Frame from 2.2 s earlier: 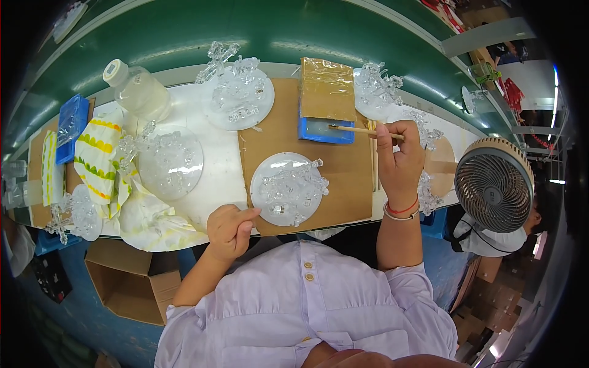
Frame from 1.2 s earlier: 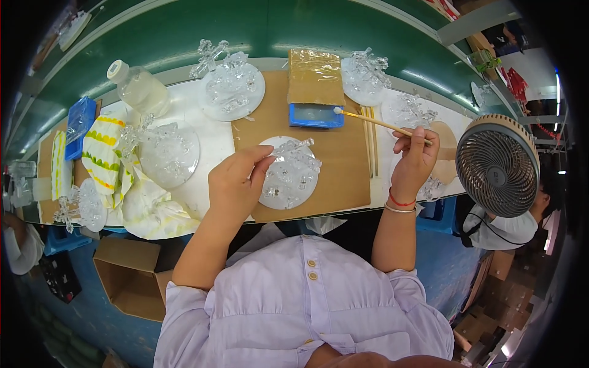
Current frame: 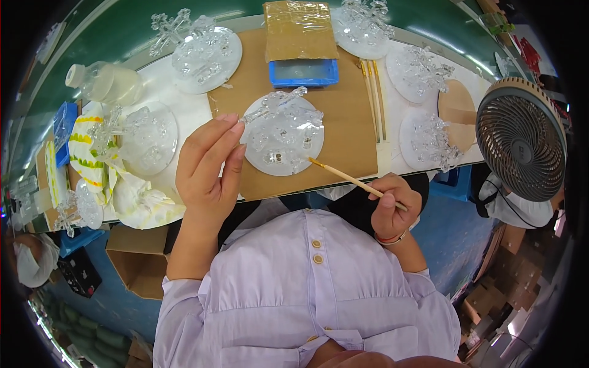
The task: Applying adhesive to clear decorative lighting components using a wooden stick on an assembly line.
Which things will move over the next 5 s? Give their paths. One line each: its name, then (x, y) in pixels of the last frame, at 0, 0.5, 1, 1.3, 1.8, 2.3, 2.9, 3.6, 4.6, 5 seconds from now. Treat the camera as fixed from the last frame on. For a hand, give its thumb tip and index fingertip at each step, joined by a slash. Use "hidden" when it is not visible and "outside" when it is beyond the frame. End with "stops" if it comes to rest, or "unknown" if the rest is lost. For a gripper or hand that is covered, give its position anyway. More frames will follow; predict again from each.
wooden glue stick: (357, 183) (331, 179) (318, 158) (315, 161) (321, 167) (298, 162) (279, 167) (284, 171) (299, 120) (317, 137)
left hand: (241, 144)/(240, 125) (244, 152)/(248, 131) (252, 155)/(254, 136) (254, 159)/(256, 136) (247, 156)/(247, 125) stops
right hand: (388, 194)/(379, 197) (345, 199)/(362, 206) (331, 185)/(348, 193) (327, 181)/(339, 185) (336, 183)/(351, 184) (307, 177)/(318, 171) (280, 202)/(295, 203) (288, 203)/(302, 206) (297, 108)/(318, 116) (328, 135)/(339, 141)

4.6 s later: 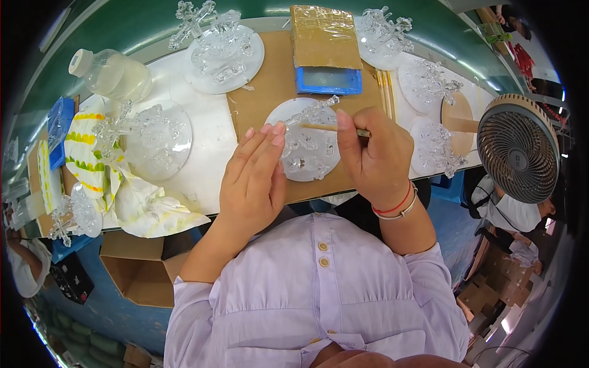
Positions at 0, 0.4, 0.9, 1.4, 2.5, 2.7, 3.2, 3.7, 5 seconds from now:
wooden glue stick: (335, 129) (349, 146) (361, 155) (351, 142) (382, 159) (381, 168) (379, 158) (376, 161) (371, 180)
left hand: (272, 161)/(281, 133) (275, 162)/(281, 132) (275, 164)/(279, 134) (271, 163)/(277, 133) (266, 133)/(243, 93) (266, 134)/(239, 92) (256, 148)/(222, 108) (247, 156)/(215, 117) (258, 137)/(266, 106)
right hand: (334, 117)/(353, 126) (359, 145)/(371, 151) (365, 158)/(379, 162) (353, 156)/(367, 151) (387, 163)/(390, 162) (381, 173)/(387, 170) (384, 165)/(385, 161) (378, 166)/(383, 165) (374, 183)/(378, 183)

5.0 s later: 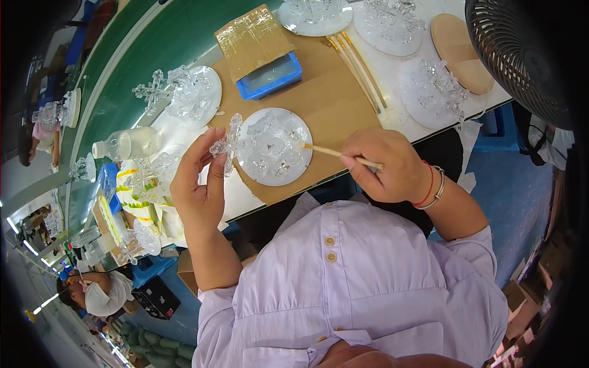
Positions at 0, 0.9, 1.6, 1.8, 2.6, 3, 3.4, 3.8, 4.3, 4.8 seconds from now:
wooden glue stick: (342, 155) (336, 164) (339, 134) (332, 139) (328, 153) (326, 175) (351, 154) (327, 138) (335, 148) (330, 157)
left hand: (221, 154)/(212, 131) (222, 171)/(205, 148) (217, 177)/(199, 164) (217, 178)/(199, 165) (220, 175)/(201, 162) (225, 176)/(203, 165) (233, 181)/(206, 176) (243, 176)/(209, 169) (240, 183)/(202, 170) (238, 181)/(201, 169)
right hand: (349, 157)/(351, 157) (340, 165)/(344, 165) (348, 140)/(349, 135) (340, 143)/(342, 140) (334, 155)/(338, 154) (337, 179)/(338, 179) (367, 158)/(368, 159) (351, 147)/(351, 141) (349, 155)/(347, 148) (344, 162)/(342, 157)

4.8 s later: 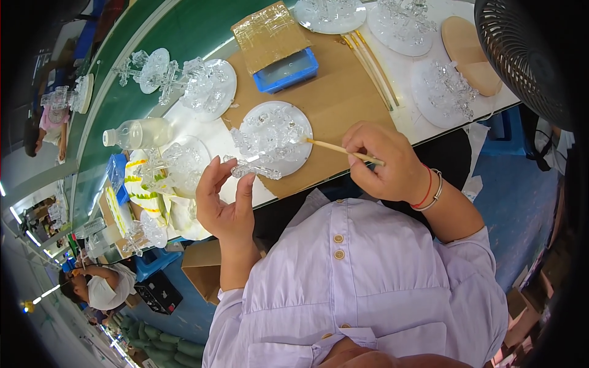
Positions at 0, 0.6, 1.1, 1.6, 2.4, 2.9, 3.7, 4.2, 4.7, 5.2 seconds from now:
wooden glue stick: (344, 152) (339, 156) (348, 161) (349, 161) (340, 61) (336, 66) (365, 46) (373, 45) (369, 46) (367, 51)
clear cross ornament on round white base: (150, 71) (150, 71) (150, 71) (150, 71) (150, 71) outside (136, 225) (149, 225) (224, 216) (220, 171)
left hand: (252, 173)/(215, 158) (258, 173)/(219, 158) (264, 174)/(224, 159) (264, 173)/(226, 157) outside/(178, 18) outside (104, 244)/(99, 233) (121, 231)/(121, 223) (187, 222)/(192, 216) (184, 180)/(194, 178)
right hand: (357, 157)/(356, 152) (352, 160)/(351, 157) (361, 165)/(360, 161) (363, 167)/(360, 162) (346, 55)/(359, 59) (350, 64)/(358, 63) (377, 37)/(378, 40) (387, 36)/(388, 37) (390, 38)/(392, 39) (380, 42)/(384, 44)

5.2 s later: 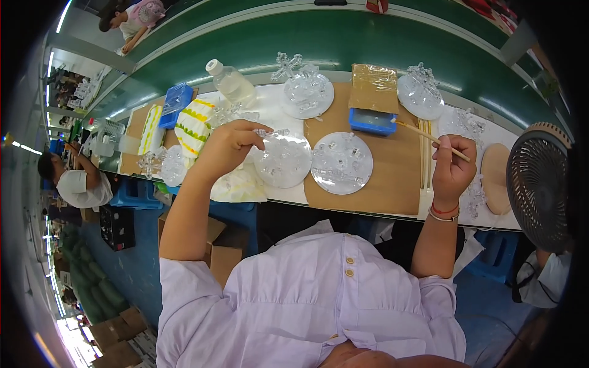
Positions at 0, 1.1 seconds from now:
left hand: (250, 144)/(261, 148) (276, 162)/(284, 148)

